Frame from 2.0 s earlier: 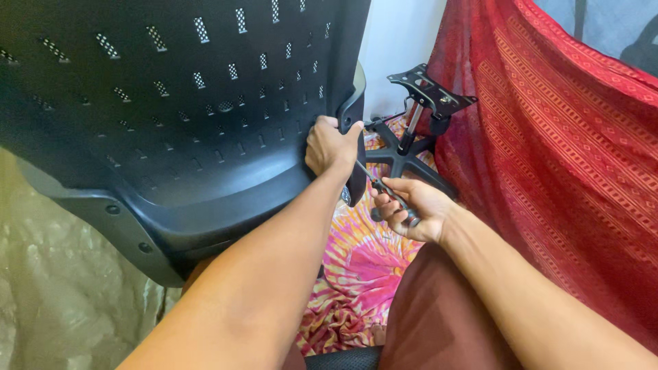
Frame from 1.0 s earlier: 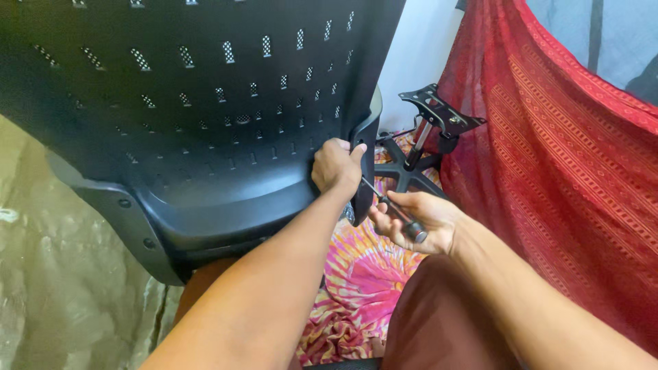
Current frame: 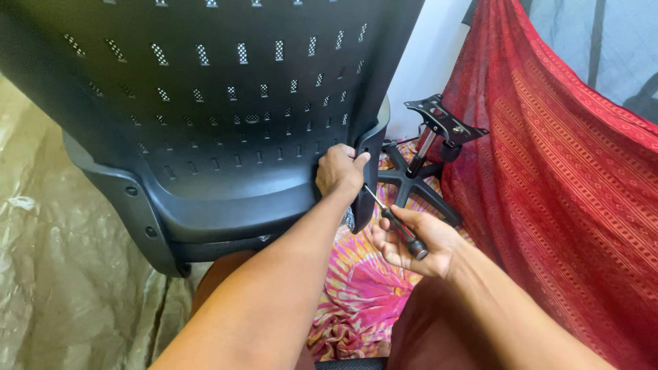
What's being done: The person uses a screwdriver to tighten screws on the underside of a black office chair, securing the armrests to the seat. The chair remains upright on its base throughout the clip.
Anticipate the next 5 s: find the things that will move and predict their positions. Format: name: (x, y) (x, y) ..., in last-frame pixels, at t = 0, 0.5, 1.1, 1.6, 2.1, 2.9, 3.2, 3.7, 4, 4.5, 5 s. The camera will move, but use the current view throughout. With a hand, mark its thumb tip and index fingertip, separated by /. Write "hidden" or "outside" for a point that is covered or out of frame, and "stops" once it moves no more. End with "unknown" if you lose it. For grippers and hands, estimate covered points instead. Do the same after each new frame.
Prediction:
dark-handled screwdriver: (396, 222) (385, 214) (392, 219) (387, 211) (396, 214) (397, 215) (387, 219) (391, 220) (390, 216) (408, 222) (387, 169)
left hand: (366, 156)/(352, 156) (365, 155)/(350, 155) (365, 154)/(351, 154) (366, 153)/(354, 154) (366, 154)/(355, 155) (364, 153)/(353, 153) (364, 153)/(352, 154) (366, 154)/(354, 151) (365, 153)/(356, 153) (369, 138)/(352, 159) (360, 128)/(342, 153)
right hand: (391, 210)/(383, 223) (373, 212)/(386, 229) (388, 202)/(379, 216) (375, 208)/(390, 218) (391, 199)/(387, 215) (394, 204)/(388, 216) (378, 212)/(379, 234) (387, 203)/(383, 218) (378, 202)/(381, 226) (388, 216)/(407, 238) (374, 136)/(379, 162)

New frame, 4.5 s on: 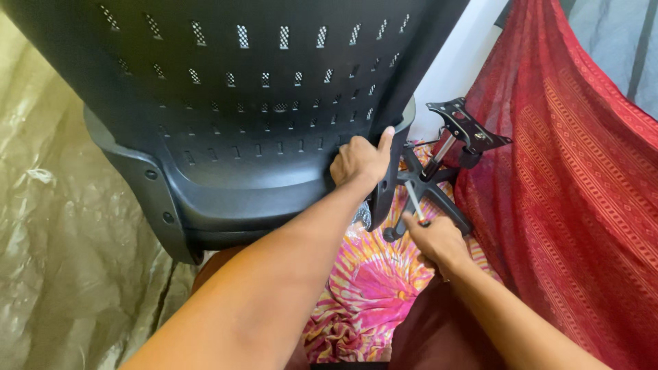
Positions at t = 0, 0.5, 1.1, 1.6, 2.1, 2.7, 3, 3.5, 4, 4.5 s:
black office chair: (265, 123) (261, 127) (260, 123) (242, 113) (240, 114) (243, 112) (243, 116) (240, 121) (245, 121) (250, 123)
dark-handled screwdriver: (424, 221) (406, 165) (416, 179) (410, 203) (410, 195) (413, 183) (414, 180) (413, 178) (401, 181) (408, 182)
left hand: (390, 132)/(369, 153) (382, 120)/(360, 146) (386, 122)/(357, 149) (372, 123)/(367, 142) (374, 130)/(373, 131) (383, 150)/(380, 134) (382, 151)/(380, 135) (375, 150)/(374, 138) (373, 155)/(373, 138) (386, 151)/(374, 137)
right hand: (404, 213)/(421, 237) (396, 130)/(398, 158) (400, 163)/(402, 183) (415, 196)/(404, 208) (415, 186)/(395, 192) (420, 178)/(399, 178) (413, 166)/(396, 176) (401, 159)/(391, 191) (385, 162)/(390, 177) (398, 168)/(396, 187)

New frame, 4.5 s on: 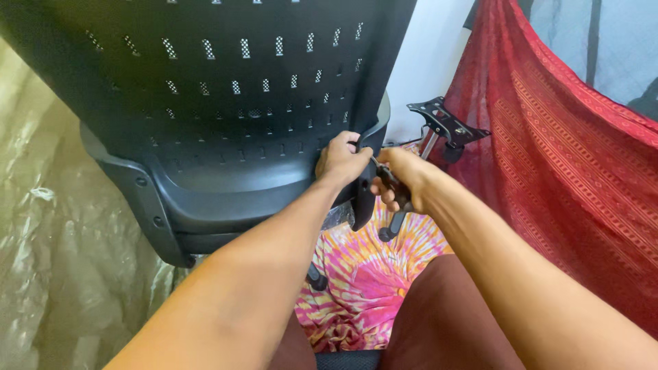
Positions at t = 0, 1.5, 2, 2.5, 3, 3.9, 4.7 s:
dark-handled screwdriver: (388, 178) (392, 168) (387, 170) (394, 171) (394, 162) (390, 163) (389, 160)
right hand: (378, 165)/(378, 183) (387, 155)/(375, 172) (379, 161)/(373, 152) (388, 156)/(393, 162) (400, 156)/(385, 162) (389, 158)/(382, 158) (384, 153)/(388, 170)

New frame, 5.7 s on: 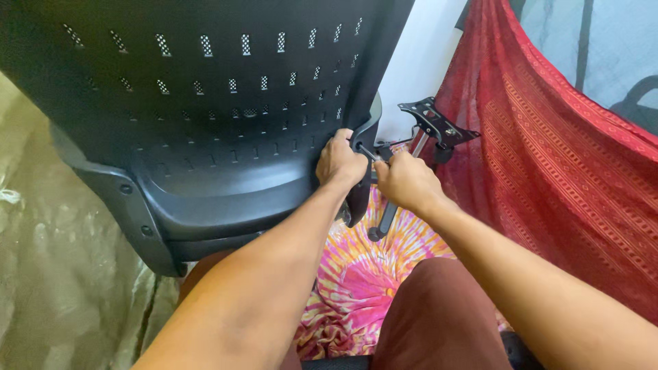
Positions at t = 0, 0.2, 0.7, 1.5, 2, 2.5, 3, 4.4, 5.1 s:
dark-handled screwdriver: (385, 165) (379, 163) (390, 174) (381, 161) (389, 180) (390, 166) (380, 165) (385, 174) (386, 185)
right hand: (377, 162)/(391, 179) (371, 169)/(386, 175) (385, 162)/(376, 175) (375, 160)/(388, 174) (381, 163)/(374, 185) (385, 150)/(385, 160) (370, 167)/(388, 182) (383, 165)/(387, 172) (385, 170)/(378, 184)

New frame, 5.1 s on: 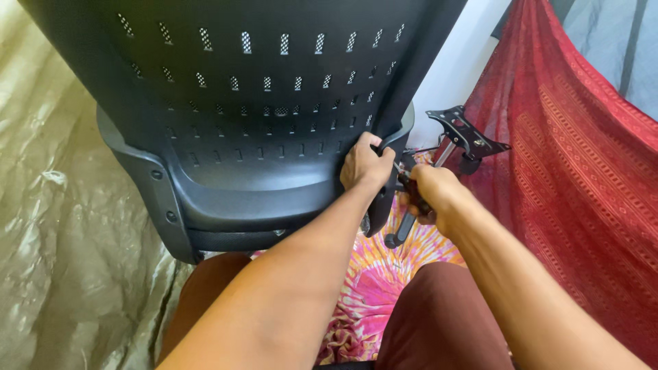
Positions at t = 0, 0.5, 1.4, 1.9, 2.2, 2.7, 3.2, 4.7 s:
dark-handled screwdriver: (409, 186) (410, 175) (407, 170) (412, 167) (401, 168) (404, 184) (405, 181) (411, 151)
left hand: (389, 149)/(377, 145) (385, 146)/(377, 141) (383, 147)/(376, 139) (383, 150)/(378, 137) (379, 153)/(375, 136) (383, 148)/(378, 136) (376, 149)/(376, 139) (387, 124)/(374, 151)
right hand: (409, 171)/(400, 185) (410, 165)/(406, 173) (401, 161)/(405, 173) (401, 158)/(394, 166) (407, 189)/(407, 174) (405, 164)/(396, 174) (402, 163)/(400, 169) (404, 108)/(394, 144)

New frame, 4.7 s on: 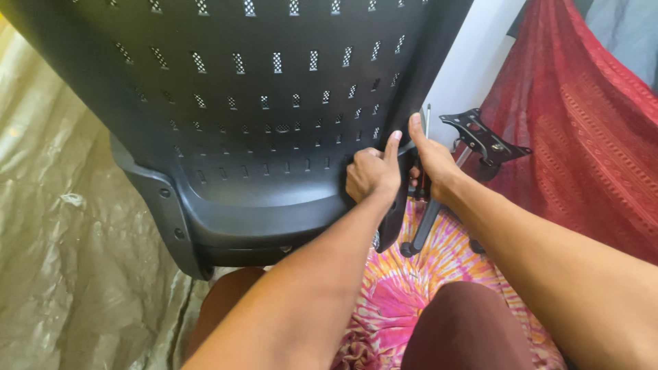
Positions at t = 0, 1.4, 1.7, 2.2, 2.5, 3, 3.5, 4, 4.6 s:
black office chair: (272, 145) (267, 129) (274, 129) (310, 129) (325, 126) (340, 135) (344, 146) (338, 149) (346, 144)
dark-handled screwdriver: (425, 159) (418, 172) (420, 164) (455, 156) (467, 149) (470, 155) (282, 283) (282, 312) (283, 309)
left hand: (399, 133)/(386, 160) (142, 140)/(106, 166) (140, 140)/(143, 167) (155, 143)/(162, 171) (171, 152)/(194, 175) (188, 171)/(208, 184) (202, 188)/(211, 213) (239, 223)/(239, 254) (253, 250)/(256, 249)
right hand: (416, 116)/(407, 153) (401, 141)/(402, 156) (402, 138)/(405, 153) (437, 131)/(439, 152) (453, 122)/(453, 143) (451, 162)/(459, 161) (273, 294)/(275, 277) (282, 314)/(282, 318) (289, 296)/(277, 305)

